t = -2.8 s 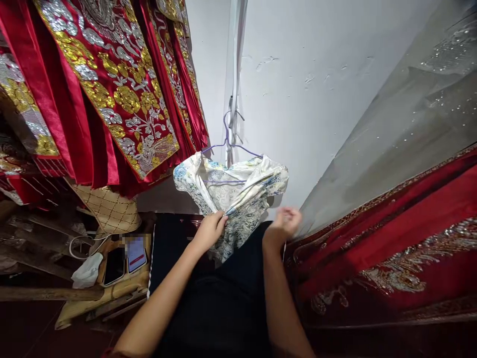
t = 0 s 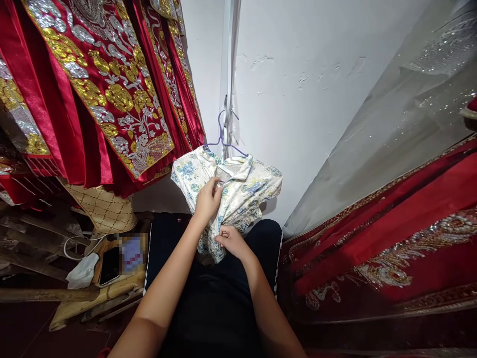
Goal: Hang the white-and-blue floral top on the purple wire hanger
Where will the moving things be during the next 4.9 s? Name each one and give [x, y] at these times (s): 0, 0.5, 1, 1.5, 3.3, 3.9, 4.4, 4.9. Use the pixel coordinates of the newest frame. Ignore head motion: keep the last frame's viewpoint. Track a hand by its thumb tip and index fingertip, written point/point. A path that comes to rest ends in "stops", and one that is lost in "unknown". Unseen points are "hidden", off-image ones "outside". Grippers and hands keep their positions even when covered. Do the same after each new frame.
white-and-blue floral top: [227, 199] [228, 199] [226, 198] [222, 202] [229, 219] [220, 236] [228, 217] [213, 224]
left hand: [224, 189]/[224, 183] [223, 192]/[221, 182] [224, 185]/[211, 176] [230, 164]/[223, 148] [206, 196]/[206, 191] [222, 216]/[220, 195] [213, 217]/[202, 225] [192, 224]/[176, 230]
right hand: [215, 238]/[223, 241] [216, 241]/[223, 243] [220, 233]/[227, 236] [225, 200]/[227, 199] [265, 207]/[266, 209] [219, 195]/[215, 197] [242, 185]/[244, 180] [241, 185]/[245, 191]

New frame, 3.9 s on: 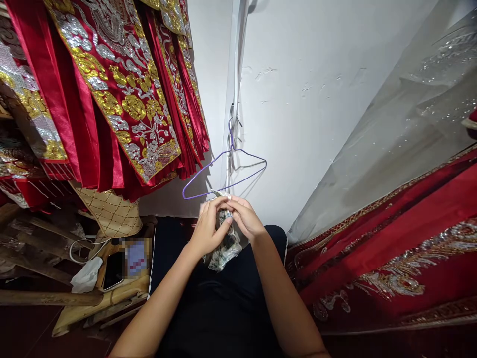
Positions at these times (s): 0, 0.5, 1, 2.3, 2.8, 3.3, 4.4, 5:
white-and-blue floral top: [227, 241] [235, 222] [220, 229] [241, 207] [235, 209] [233, 203] [223, 204] [194, 239]
purple wire hanger: [227, 167] [227, 167] [227, 167] [230, 158] [227, 158] [230, 152] [213, 151] [210, 178]
left hand: [230, 220]/[228, 200] [220, 222]/[209, 230] [199, 228]/[183, 235] [191, 165]/[194, 164] [198, 162]/[200, 158] [189, 159]/[188, 166] [200, 164]/[201, 160] [214, 195]/[203, 204]
right hand: [227, 200]/[222, 201] [250, 191]/[251, 185] [246, 190]/[250, 196] [285, 184]/[280, 182] unknown

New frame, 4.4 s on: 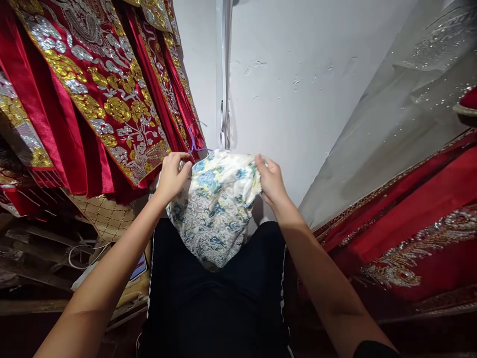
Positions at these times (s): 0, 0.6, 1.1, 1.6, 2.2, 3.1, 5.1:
white-and-blue floral top: [216, 204] [185, 242] [223, 219] [230, 193] [228, 206] [228, 204] [229, 200]
purple wire hanger: [200, 151] [194, 179] [212, 178] [240, 140] [223, 165] [227, 155] [227, 155]
left hand: [191, 164]/[192, 160] [203, 196]/[193, 205] [184, 177]/[186, 170] [213, 200]/[218, 188] [221, 224]/[220, 228] [226, 193]/[217, 184] [221, 178]/[213, 168]
right hand: [256, 154]/[250, 163] [233, 195]/[226, 180] [270, 184]/[266, 193] [292, 164]/[282, 167] [279, 178]/[277, 180] [223, 221]/[229, 226] unknown

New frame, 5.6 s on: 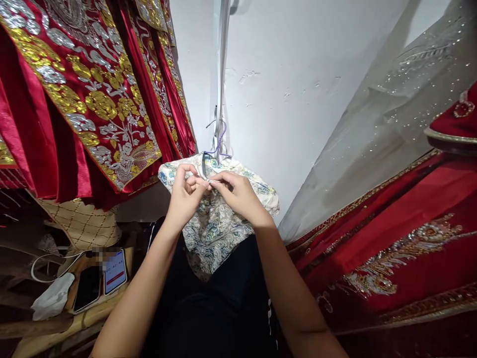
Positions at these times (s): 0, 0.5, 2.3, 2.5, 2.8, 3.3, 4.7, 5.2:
white-and-blue floral top: [218, 211] [230, 206] [199, 250] [187, 237] [191, 249] [189, 232] [196, 237] [198, 226]
purple wire hanger: [218, 156] [218, 156] [218, 156] [218, 156] [218, 156] [218, 156] [218, 177] [218, 175]
left hand: [211, 184]/[198, 176] [213, 214]/[214, 211] [172, 208]/[170, 217] [136, 194]/[147, 194] [180, 228]/[193, 221] [133, 192]/[136, 198] [138, 200]/[145, 197] [149, 171]/[160, 158]
right hand: [214, 183]/[209, 185] [273, 152]/[270, 153] [215, 246]/[215, 241] [219, 233]/[221, 228] [211, 224]/[207, 220] [228, 232]/[225, 228] [222, 197]/[231, 205] [221, 196]/[229, 205]

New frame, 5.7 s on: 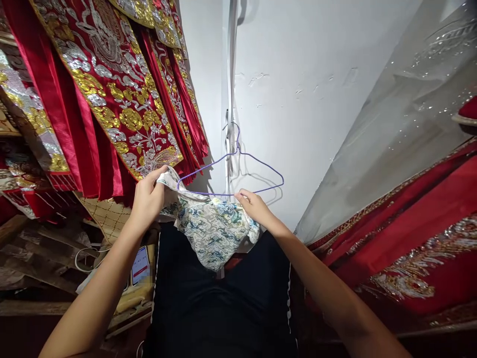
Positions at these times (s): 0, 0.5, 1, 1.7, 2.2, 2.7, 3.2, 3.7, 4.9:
white-and-blue floral top: [213, 224] [213, 227] [217, 227] [225, 219] [230, 210] [219, 211] [224, 210] [238, 204] [189, 270]
purple wire hanger: [234, 174] [235, 175] [238, 175] [229, 169] [226, 163] [222, 159] [225, 159] [238, 151] [203, 186]
right hand: [236, 195]/[243, 204] [234, 196]/[242, 205] [234, 199]/[243, 208] [270, 206]/[269, 203] [279, 162]/[271, 167] [255, 199]/[249, 196] [280, 177]/[276, 179] [314, 169]/[303, 172] [292, 224]/[257, 199]

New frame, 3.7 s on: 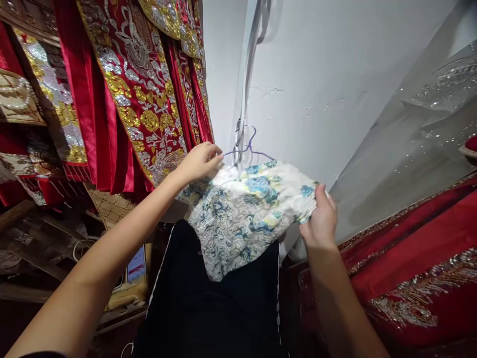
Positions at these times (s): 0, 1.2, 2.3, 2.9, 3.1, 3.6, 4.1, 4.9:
white-and-blue floral top: [242, 211] [195, 269] [238, 219] [233, 214] [231, 212] [227, 208] stops
purple wire hanger: [247, 159] [209, 189] [237, 183] [230, 183] stops
left hand: [223, 157]/[222, 159] [226, 210]/[234, 222] [234, 231]/[228, 235] [229, 242]/[226, 244] [229, 242]/[227, 243] [225, 241]/[230, 241] [228, 242]/[228, 242] [226, 247]/[227, 251]
right hand: [321, 184]/[310, 185] [297, 235]/[263, 207] [300, 193]/[292, 192] [236, 236]/[235, 245] [232, 238]/[232, 243] [222, 250]/[222, 244] [233, 215]/[232, 225] [226, 240]/[227, 254]

